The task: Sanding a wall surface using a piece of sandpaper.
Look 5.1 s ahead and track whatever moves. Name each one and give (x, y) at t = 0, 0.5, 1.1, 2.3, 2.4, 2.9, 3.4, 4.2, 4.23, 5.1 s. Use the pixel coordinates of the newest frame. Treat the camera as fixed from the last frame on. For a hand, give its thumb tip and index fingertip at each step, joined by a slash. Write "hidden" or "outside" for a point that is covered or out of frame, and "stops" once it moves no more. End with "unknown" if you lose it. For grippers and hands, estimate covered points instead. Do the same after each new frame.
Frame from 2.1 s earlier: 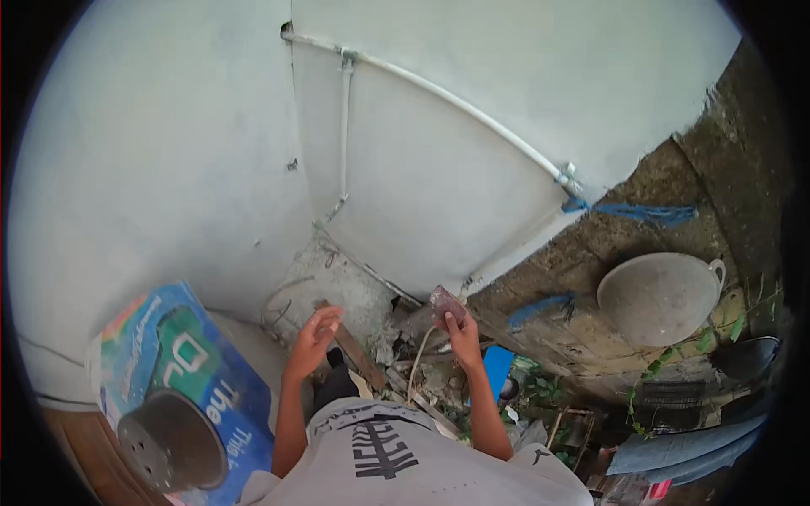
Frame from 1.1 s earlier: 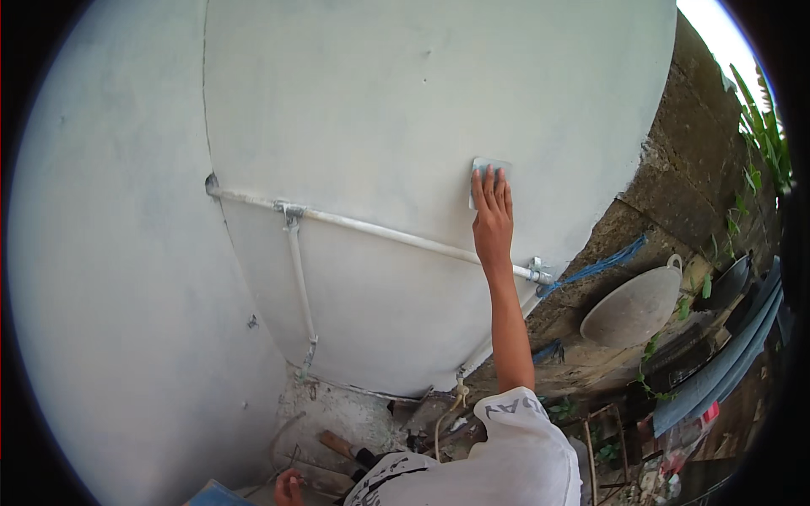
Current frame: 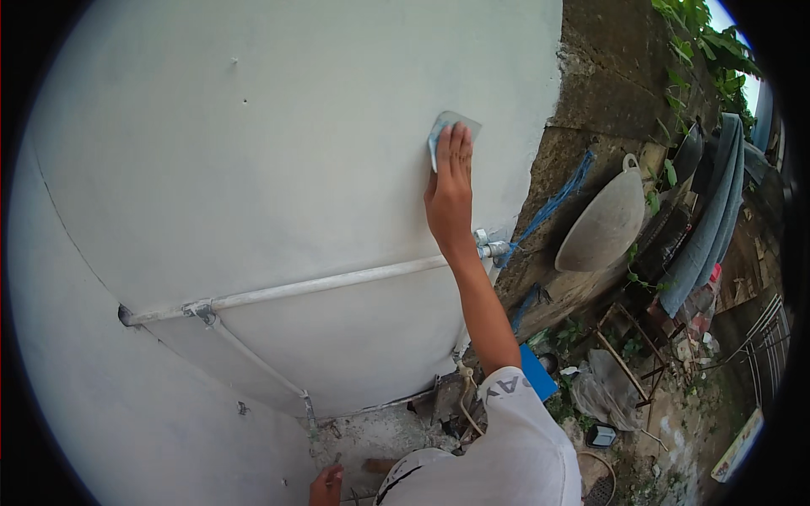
folded piece of sandpaper: (452, 137) (433, 104) (441, 106) (378, 66) (436, 61) (375, 288) (409, 301) stops
left hand: (338, 478)/(335, 468) (343, 482)/(341, 473) (347, 470)/(347, 461) (351, 479)/(352, 467) (347, 475)/(349, 466) (347, 471)/(349, 464) (370, 470)/(371, 465) (376, 466)/(377, 463) (374, 465)/(375, 461) (329, 457)/(333, 455)
right hand: (440, 168)/(450, 128) (439, 138)/(435, 94) (452, 143)/(445, 94) (398, 98)/(381, 53) (413, 108)/(403, 60) (391, 316)/(370, 288) (401, 318)/(412, 291) (392, 316)/(404, 292) (391, 317)/(404, 292) (398, 315)/(410, 290)

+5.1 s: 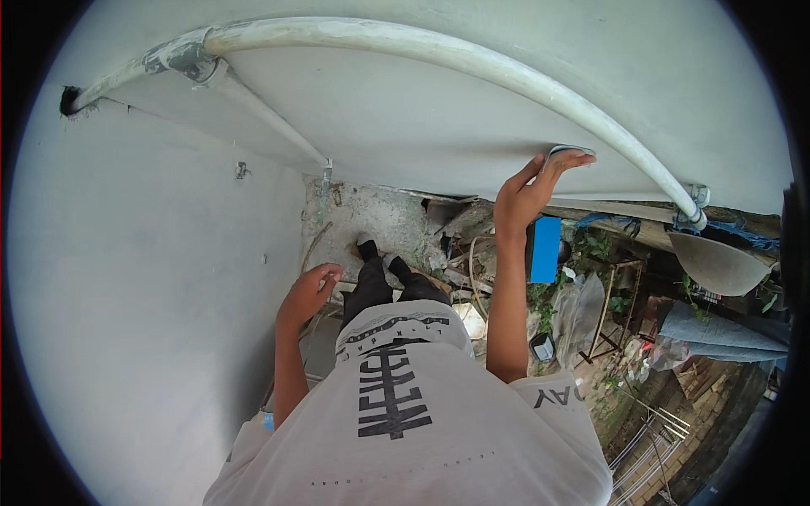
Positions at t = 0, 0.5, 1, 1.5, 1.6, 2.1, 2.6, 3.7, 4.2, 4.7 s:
folded piece of sandpaper: (568, 152) (556, 146) (541, 145) (584, 160) (535, 128) (566, 141) (623, 180) (626, 188) (613, 176) (606, 168)
left hand: (336, 277)/(340, 271) (359, 303)/(361, 297) (382, 302)/(386, 295) (366, 264)/(370, 262) (366, 258)/(369, 257) (390, 283)/(391, 280) (387, 301)/(385, 297) (391, 267)/(393, 266) (422, 196)/(433, 185) (480, 98)/(505, 75)
right hand: (538, 158)/(581, 146) (525, 153)/(564, 138) (510, 143)/(556, 137) (551, 155)/(586, 155) (528, 138)/(569, 127) (533, 152)/(580, 140) (611, 183)/(629, 182) (607, 182)/(621, 179) (597, 179)/(619, 181) (585, 169)/(614, 171)

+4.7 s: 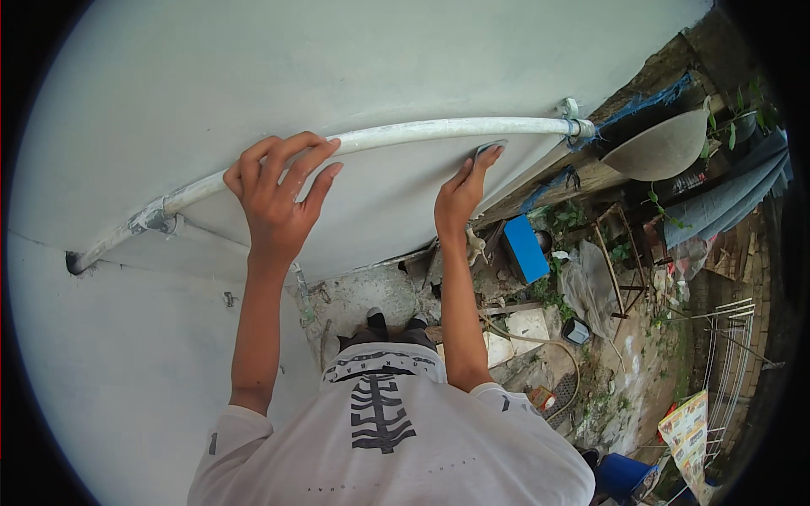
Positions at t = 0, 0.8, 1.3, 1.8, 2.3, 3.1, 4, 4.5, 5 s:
folded piece of sandpaper: (489, 148) (352, 162) (413, 153) (405, 155) (457, 154) (437, 160) (411, 154) (383, 157) (428, 151)
left hand: (330, 168)/(330, 146) (334, 165)/(324, 142) (325, 161)/(327, 142) (322, 160)/(325, 141) (329, 157)/(332, 141) (337, 187)/(332, 151) (308, 179)/(320, 147) stops
right hand: (471, 161)/(497, 146) (360, 182)/(374, 141) (388, 177)/(412, 141) (389, 182)/(402, 143) (421, 174)/(449, 147) (420, 176)/(446, 148) (409, 178)/(445, 142) (390, 191)/(416, 146) (407, 184)/(449, 138)

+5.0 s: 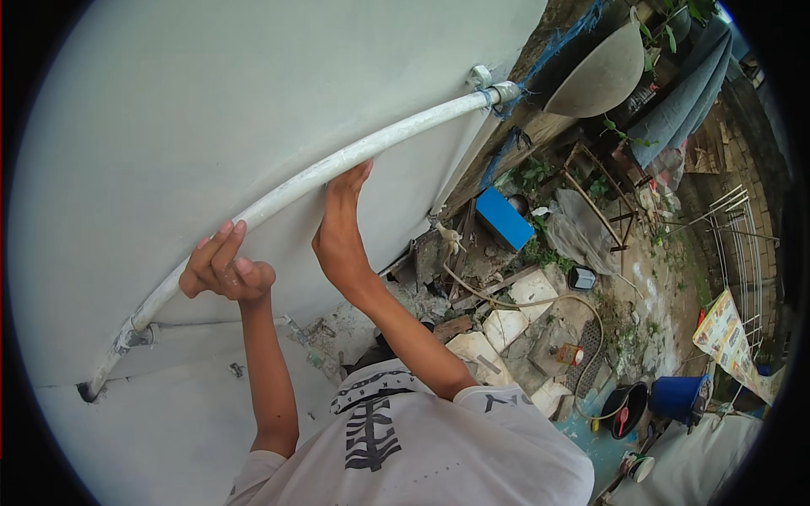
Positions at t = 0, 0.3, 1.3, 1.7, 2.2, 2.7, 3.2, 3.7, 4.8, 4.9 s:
folded piece of sandpaper: (354, 176) (381, 161) (421, 176) (421, 184) (410, 191) (405, 193) (412, 182) (399, 199) (408, 208) (412, 209)
left hand: (236, 260)/(235, 221) (233, 261)/(235, 223) (230, 268)/(225, 223) (220, 268)/(220, 223) (217, 282)/(210, 230) (209, 278)/(207, 224) (206, 278)/(199, 231) (195, 283)/(192, 235) (206, 285)/(192, 235) (208, 285)/(190, 236)
right hand: (345, 216)/(367, 157) (360, 212)/(387, 158) (397, 198)/(417, 174) (405, 199)/(421, 181) (399, 204)/(411, 191) (390, 205)/(399, 192) (388, 204)/(412, 186) (391, 209)/(398, 197) (403, 213)/(413, 206) (406, 211)/(414, 206)

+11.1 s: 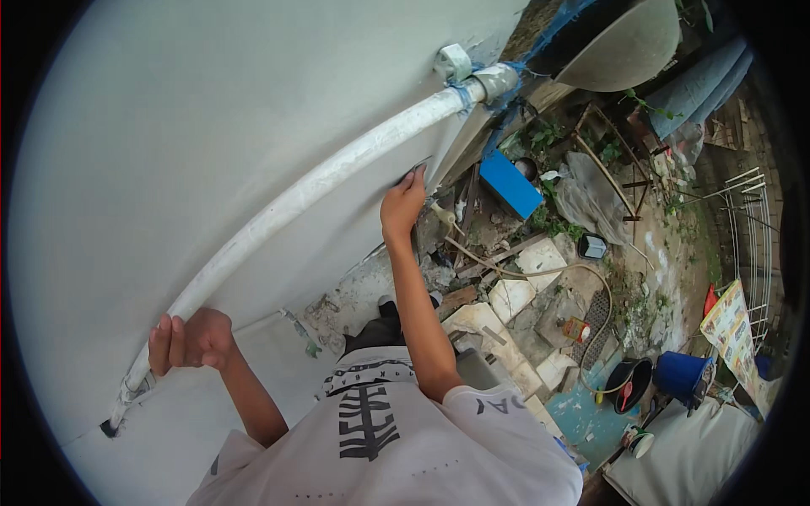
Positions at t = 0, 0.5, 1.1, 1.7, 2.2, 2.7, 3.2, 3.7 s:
folded piece of sandpaper: (415, 171) (407, 169) (424, 155) (439, 137) (420, 133) (437, 123) (452, 114) (428, 154)
left hand: (209, 372)/(178, 325) (212, 371)/(185, 318) (209, 369)/(188, 312) (213, 365)/(190, 311) (206, 355)/(184, 303) (207, 351)/(189, 300) (204, 351)/(183, 301) (201, 356)/(182, 305)
right hand: (407, 182)/(420, 172) (396, 174)/(412, 164) (420, 158)/(439, 147) (425, 149)/(447, 134) (403, 151)/(429, 127) (404, 152)/(441, 114) (427, 126)/(456, 108) (416, 165)/(429, 154)

